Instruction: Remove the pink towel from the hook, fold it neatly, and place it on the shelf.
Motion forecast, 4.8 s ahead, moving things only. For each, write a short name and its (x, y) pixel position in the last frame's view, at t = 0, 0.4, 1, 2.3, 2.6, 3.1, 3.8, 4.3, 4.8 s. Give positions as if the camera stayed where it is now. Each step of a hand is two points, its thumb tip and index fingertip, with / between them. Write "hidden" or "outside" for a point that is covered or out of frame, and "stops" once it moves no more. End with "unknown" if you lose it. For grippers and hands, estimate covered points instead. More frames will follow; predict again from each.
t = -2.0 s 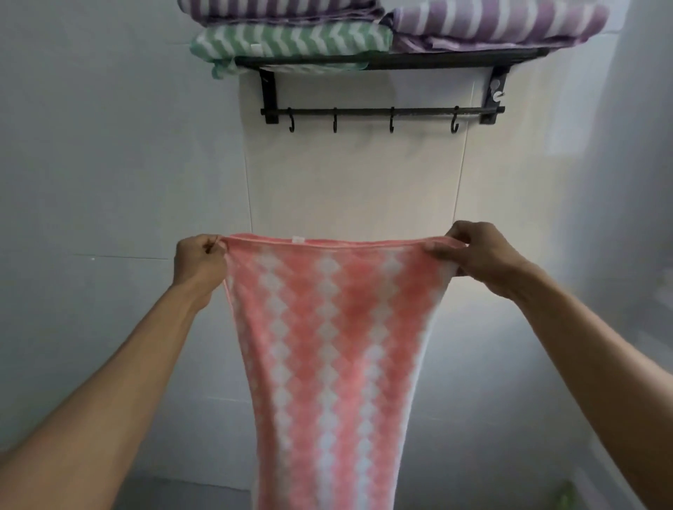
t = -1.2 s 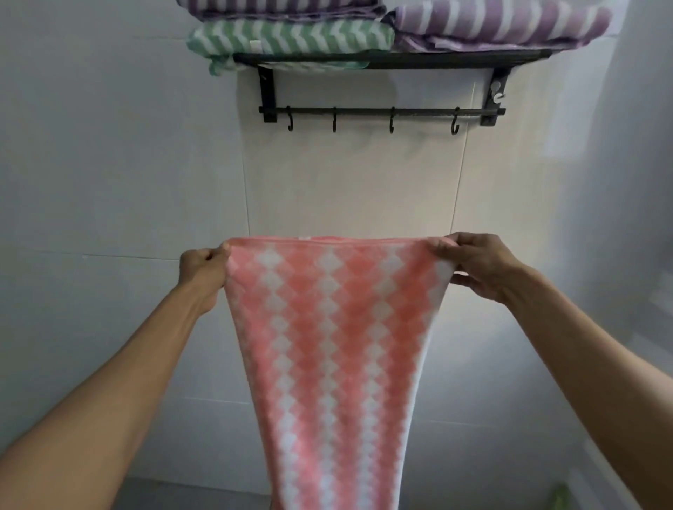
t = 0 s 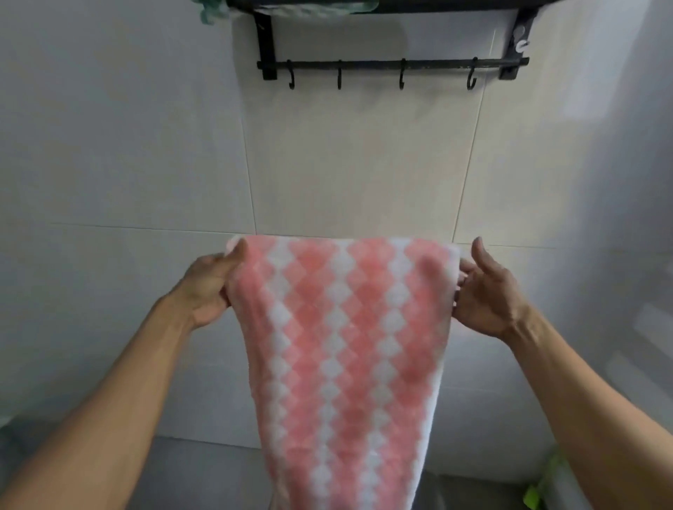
pink and white diamond-pattern towel: (343, 363) (344, 369) (365, 396) (344, 380) (345, 372) (338, 385) (324, 348) (323, 366) (325, 412)
left hand: (255, 250)/(261, 266) (258, 285)/(256, 289) (260, 294)/(263, 303) (245, 258)/(223, 252) (239, 255)/(222, 251) (249, 299)/(237, 272) (230, 240)/(229, 230) (243, 261)/(245, 271) (237, 320)/(239, 321)
right hand: (461, 249)/(426, 265) (441, 259)/(421, 265) (449, 284)/(434, 294) (437, 255)/(445, 259) (435, 245)/(442, 247) (431, 286)/(423, 264) (434, 240)/(429, 226) (423, 267)/(407, 280) (414, 323)/(405, 331)

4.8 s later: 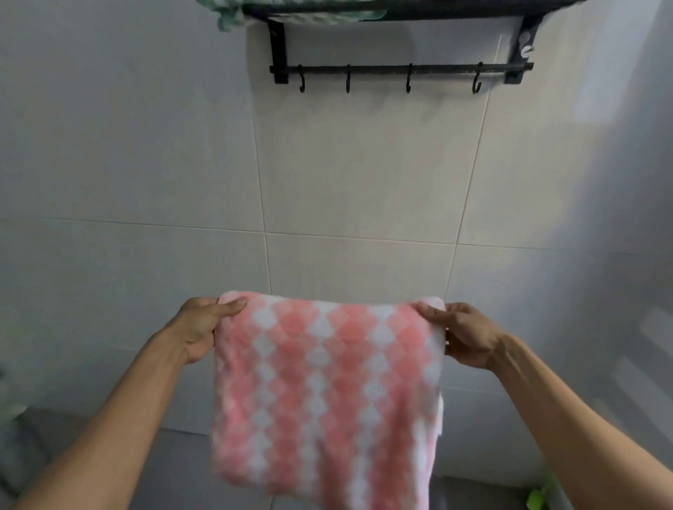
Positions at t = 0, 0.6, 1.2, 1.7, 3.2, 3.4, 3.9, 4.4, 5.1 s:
pink and white diamond-pattern towel: (328, 400) (324, 336) (314, 370) (315, 361) (314, 377) (309, 248) (319, 257) (324, 311) (362, 338)
left hand: (246, 311)/(248, 313) (243, 260)/(226, 257) (242, 288)/(228, 278) (240, 320)/(229, 287) (236, 361)/(242, 328) (209, 249)/(202, 218) (193, 219)/(211, 225) (224, 288)/(232, 296) (283, 286)/(284, 300)
right hand: (415, 316)/(407, 326) (417, 251)/(425, 248) (396, 283)/(406, 276) (407, 308)/(397, 281) (385, 344)/(377, 341) (414, 235)/(409, 219) (434, 231)/(422, 217) (416, 285)/(407, 294) (477, 316)/(439, 329)

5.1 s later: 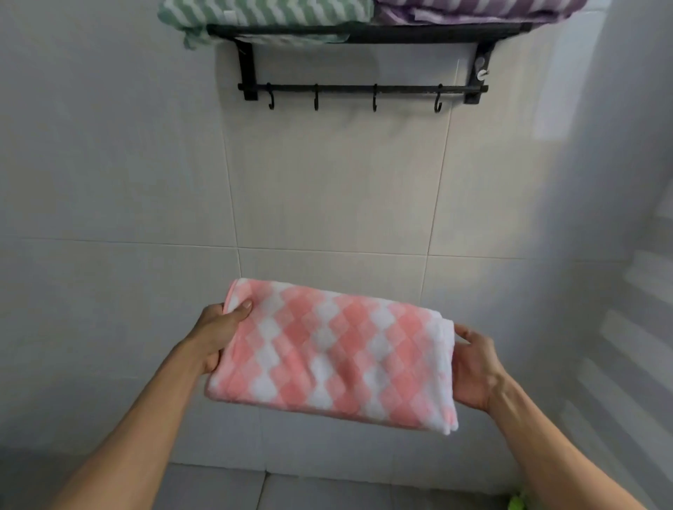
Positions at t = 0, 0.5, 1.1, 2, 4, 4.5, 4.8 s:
pink and white diamond-pattern towel: (334, 353) (382, 351) (430, 315) (432, 189) hidden outside outside
left hand: (253, 304)/(255, 318) (296, 288)/(299, 302) (338, 276)/(342, 292) (245, 95)/(257, 170) unknown
right hand: (445, 327)/(410, 341) (475, 346)/(469, 344) (553, 277)/(548, 315) outside/(647, 197) unknown

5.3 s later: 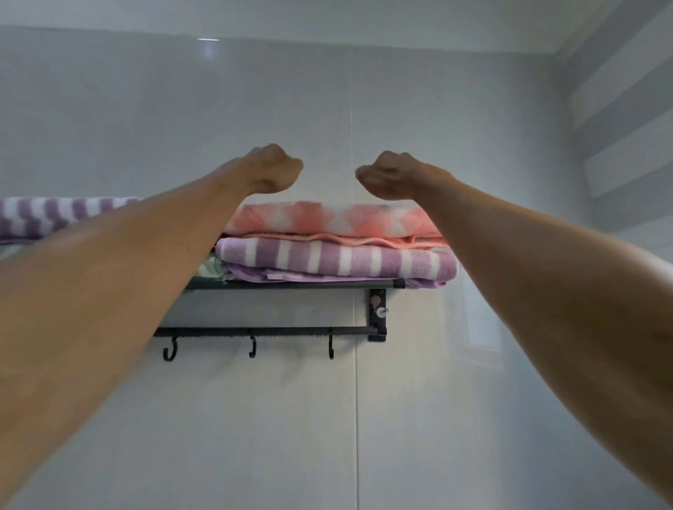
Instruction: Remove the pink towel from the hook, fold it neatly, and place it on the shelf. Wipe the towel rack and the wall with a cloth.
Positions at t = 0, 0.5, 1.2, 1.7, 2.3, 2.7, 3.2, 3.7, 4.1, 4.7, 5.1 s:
left hand: (302, 166)/(284, 173) (232, 236)/(205, 285) outside outside outside outside outside outside outside unknown
right hand: (366, 173)/(377, 180) (338, 274)/(359, 294) outside unknown

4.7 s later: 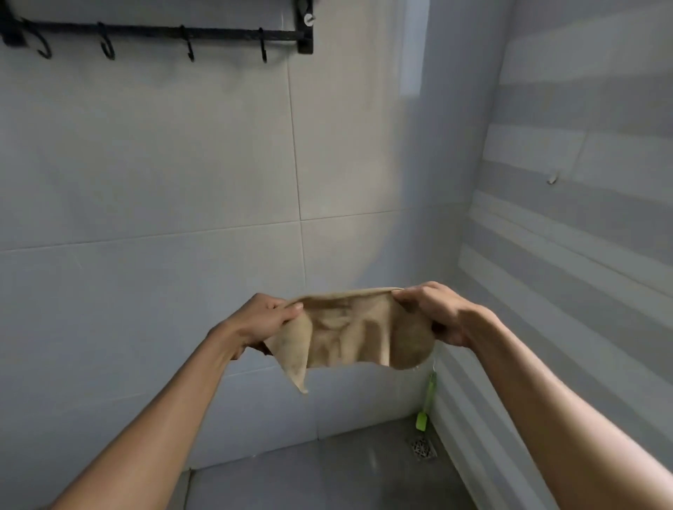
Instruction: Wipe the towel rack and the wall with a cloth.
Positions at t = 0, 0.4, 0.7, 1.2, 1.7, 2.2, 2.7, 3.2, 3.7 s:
small brown cleaning cloth: (349, 331) (262, 332) (194, 332) (179, 205) (223, 131) (248, 136) (240, 111) (252, 21) (258, 10)
left hand: (305, 303)/(294, 326) (251, 296)/(250, 325) (194, 297)/(204, 317) (180, 200)/(204, 200) (204, 124)/(221, 141) (202, 107)/(176, 75) stops
right hand: (390, 298)/(393, 311) (275, 296)/(270, 316) (208, 310)/(206, 301) (177, 216)/(190, 178) (232, 134)/(220, 130) (259, 129)/(252, 117) (250, 96)/(246, 89) (257, 27)/outside (257, 6)/(271, 20)

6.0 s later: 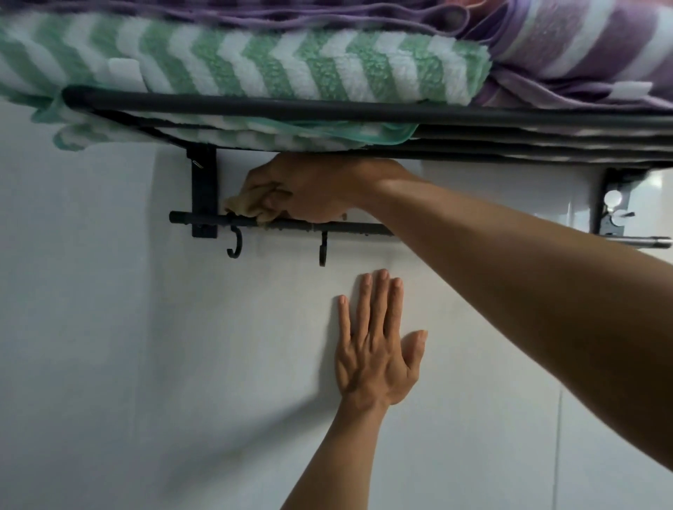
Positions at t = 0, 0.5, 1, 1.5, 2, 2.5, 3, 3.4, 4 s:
small brown cleaning cloth: (256, 202) (388, 212) (503, 220) (586, 225) outside (606, 270) (579, 279) (563, 289) (567, 287)
right hand: (275, 197)/(256, 208) (410, 203)/(371, 213) (517, 213)/(476, 221) (611, 224)/(557, 222) outside (595, 271)/(599, 257) (609, 260)/(598, 260) (594, 261)/(578, 265) (602, 262)/(588, 264)

